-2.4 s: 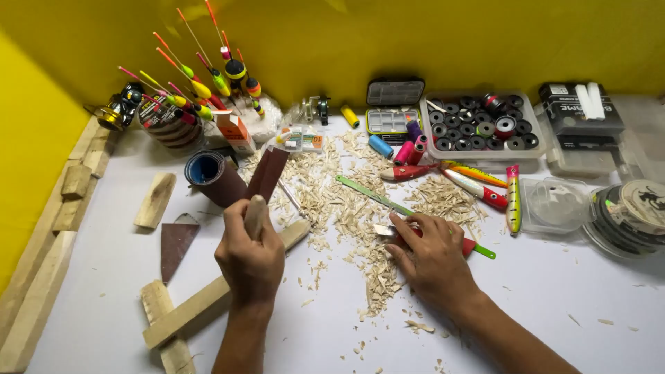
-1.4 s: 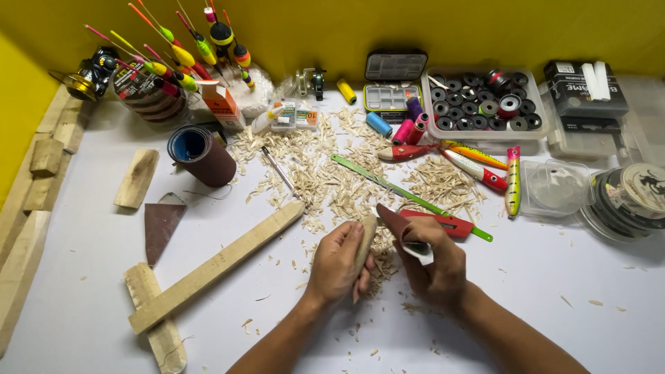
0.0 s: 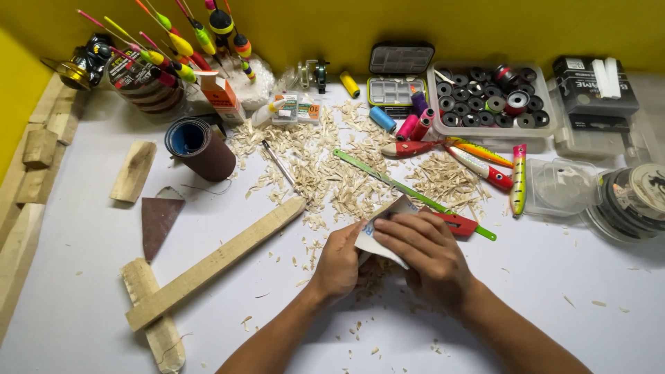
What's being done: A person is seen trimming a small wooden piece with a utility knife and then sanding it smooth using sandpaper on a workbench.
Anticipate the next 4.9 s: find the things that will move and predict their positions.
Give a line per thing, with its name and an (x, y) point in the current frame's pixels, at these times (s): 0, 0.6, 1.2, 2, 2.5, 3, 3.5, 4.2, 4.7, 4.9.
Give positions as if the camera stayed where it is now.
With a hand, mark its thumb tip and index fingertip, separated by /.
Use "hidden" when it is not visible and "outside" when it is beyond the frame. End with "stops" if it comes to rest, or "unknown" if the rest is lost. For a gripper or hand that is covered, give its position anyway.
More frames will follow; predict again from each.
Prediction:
small carved wooden piece: hidden (376, 255) (386, 229) (364, 229) (351, 227) (338, 215) (335, 213) (342, 209) stops
maroon sandpaper sheet: (387, 231) (401, 226) (415, 213) (404, 226) (389, 228) (380, 227) (377, 220) (371, 233) stops
red utility knife: (445, 221) (445, 221) (445, 221) (445, 221) (445, 221) (445, 221) (445, 221) (445, 221) (430, 222) (433, 222)
left hand: (365, 222)/(377, 245) (376, 231)/(365, 261) (385, 238)/(389, 220) (383, 234)/(371, 228) (373, 227)/(364, 212) (360, 218)/(353, 207) (366, 221)/(347, 201) (357, 222)/(339, 198) stops
right hand: (401, 255)/(377, 234) (404, 253)/(394, 228) (435, 217)/(415, 216) (405, 226)/(407, 200) (412, 228)/(412, 197) (409, 228)/(410, 198) (406, 221)/(414, 198) (394, 231)/(396, 214) (418, 242)/(421, 213) (415, 235)/(425, 212)

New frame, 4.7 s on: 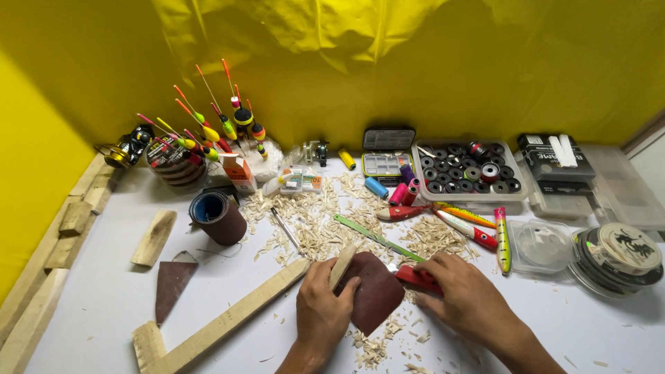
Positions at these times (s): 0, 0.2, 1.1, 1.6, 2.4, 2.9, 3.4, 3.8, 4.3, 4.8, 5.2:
small carved wooden piece: (341, 267) (340, 268) (355, 278) (360, 282) (401, 276) (406, 292) (409, 293) (412, 292) (408, 295) (402, 307) (404, 315)
maroon sandpaper sheet: (372, 292) (372, 291) (384, 299) (385, 303) (383, 302) (379, 301) (378, 303) (366, 286) stops
red utility knife: (420, 278) (423, 279) (427, 252) (422, 260) stops
left hand: (358, 279)/(340, 259) (358, 280)/(341, 261) (371, 288)/(352, 261) (371, 292)/(356, 270) (368, 294)/(354, 261) (375, 294)/(354, 265) (371, 292)/(360, 269) (362, 282)/(343, 252) (362, 275)/(372, 291) (362, 275)/(375, 294) (363, 279)/(362, 321)
right hand: (416, 301)/(416, 272) (412, 294)/(420, 271) (430, 258)/(424, 234) (426, 260)/(425, 246) (412, 279)/(414, 272) (408, 297)/(397, 275) (400, 297)/(398, 285) (401, 299)/(403, 284) (396, 299)/(399, 284) (393, 307)/(391, 300) (393, 317)/(391, 310)

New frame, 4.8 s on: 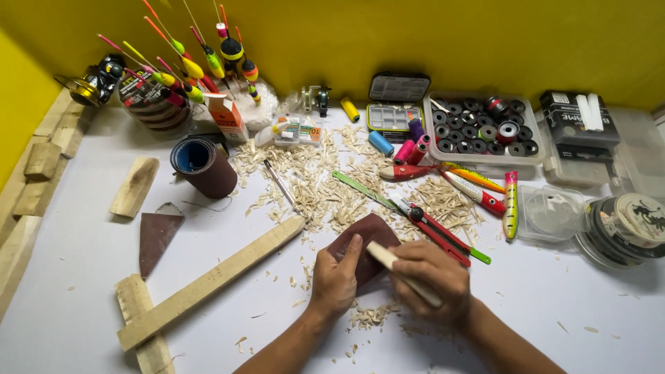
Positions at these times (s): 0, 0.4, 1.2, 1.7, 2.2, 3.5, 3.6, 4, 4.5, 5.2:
small carved wooden piece: (403, 273) (404, 281) (397, 292) (395, 293) (395, 292) (401, 283) (405, 277) (401, 282) (399, 284) (395, 298)
left hand: (361, 236)/(373, 257) (361, 240)/(358, 283) (362, 240)/(359, 279) (358, 241)/(358, 280) (360, 240)/(358, 277) (354, 239)/(360, 273) (355, 239)/(361, 274) (353, 238)/(358, 275) (354, 238)/(356, 277) (355, 239)/(355, 281)
right hand: (394, 273)/(392, 266) (393, 282)/(391, 275) (382, 293)/(385, 285) (383, 297)/(385, 284) (385, 295)/(383, 283) (392, 283)/(398, 277) (394, 277)/(397, 275) (391, 281)/(400, 276) (387, 283)/(393, 278) (384, 302)/(390, 293)

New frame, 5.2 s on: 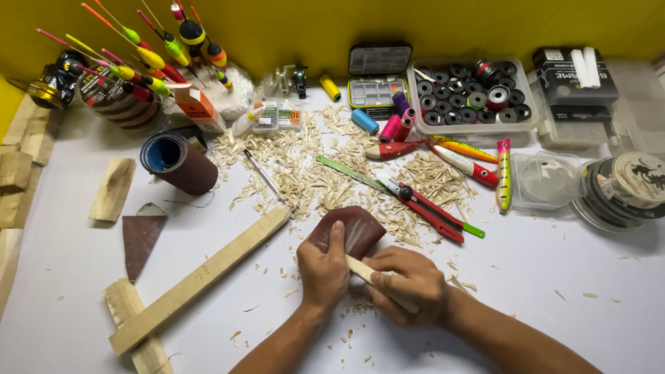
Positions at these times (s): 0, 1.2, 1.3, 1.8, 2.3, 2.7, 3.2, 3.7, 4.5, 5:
small carved wooden piece: (380, 284) (381, 282) (391, 264) (399, 254) (401, 248) (407, 234) (397, 224) (389, 234) (390, 229) (377, 230)
left hand: (341, 224)/(344, 267) (346, 227)/(348, 267) (344, 227)/(348, 265) (346, 229)/(352, 259) (347, 227)/(356, 240) (343, 224)/(357, 222) (365, 227)/(361, 215) (347, 222)/(352, 213) (350, 235)/(360, 229) (342, 228)/(337, 274)
right hand: (370, 288)/(375, 279) (369, 286)/(377, 281) (381, 261)/(390, 257) (384, 251)/(391, 252) (383, 246)/(392, 246) (396, 235)/(405, 226) (398, 210)/(401, 219) (379, 237)/(385, 225) (397, 225)/(387, 217) (382, 236)/(376, 216)

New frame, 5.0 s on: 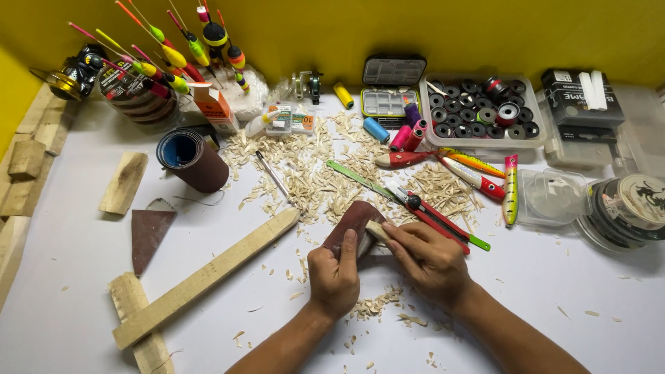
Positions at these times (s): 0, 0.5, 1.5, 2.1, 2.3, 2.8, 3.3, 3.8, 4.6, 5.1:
small carved wooden piece: (387, 237) (383, 236) (379, 246) (382, 239) (387, 233) (383, 237) (376, 248) (381, 247) (381, 242) (385, 236)
left hand: (351, 233)/(343, 278) (343, 229)/(351, 263) (350, 226)/(348, 265) (343, 235)/(356, 251) (344, 235)/(356, 249) (345, 238)/(359, 246) (351, 228)/(348, 265) (344, 236)/(357, 248) (350, 228)/(353, 258) (349, 229)/(352, 255)
right hand: (391, 243)/(386, 223) (383, 239)/(374, 230) (380, 260)/(379, 246) (384, 252)/(380, 246) (387, 245)/(385, 239) (385, 251)/(382, 246) (376, 266)/(374, 247) (382, 258)/(376, 252) (379, 256)/(378, 240) (386, 251)/(383, 237)

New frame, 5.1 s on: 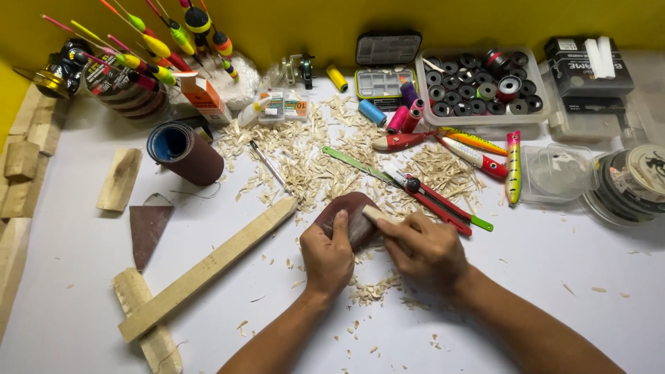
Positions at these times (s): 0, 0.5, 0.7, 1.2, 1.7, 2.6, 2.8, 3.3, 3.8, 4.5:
small carved wooden piece: (383, 220) (379, 227) (382, 220) (377, 225) (378, 222) (361, 257) (368, 243) (366, 245) (365, 251) (372, 228)
left hand: (347, 214)/(351, 240) (330, 220)/(344, 227) (326, 221)/(340, 224) (324, 220)/(336, 221) (325, 209)/(329, 243) (328, 215)/(336, 214) (328, 216)/(336, 215) (327, 213)/(328, 238) (326, 216)/(331, 227) (325, 221)/(332, 217)
right hand: (385, 235)/(381, 221) (383, 240)/(371, 233) (384, 235)/(377, 228) (378, 238)/(374, 232) (379, 233)/(376, 225) (370, 257)/(362, 252) (375, 255)/(366, 247) (370, 255)/(362, 244) (371, 259)/(360, 251) (373, 248)/(366, 241)

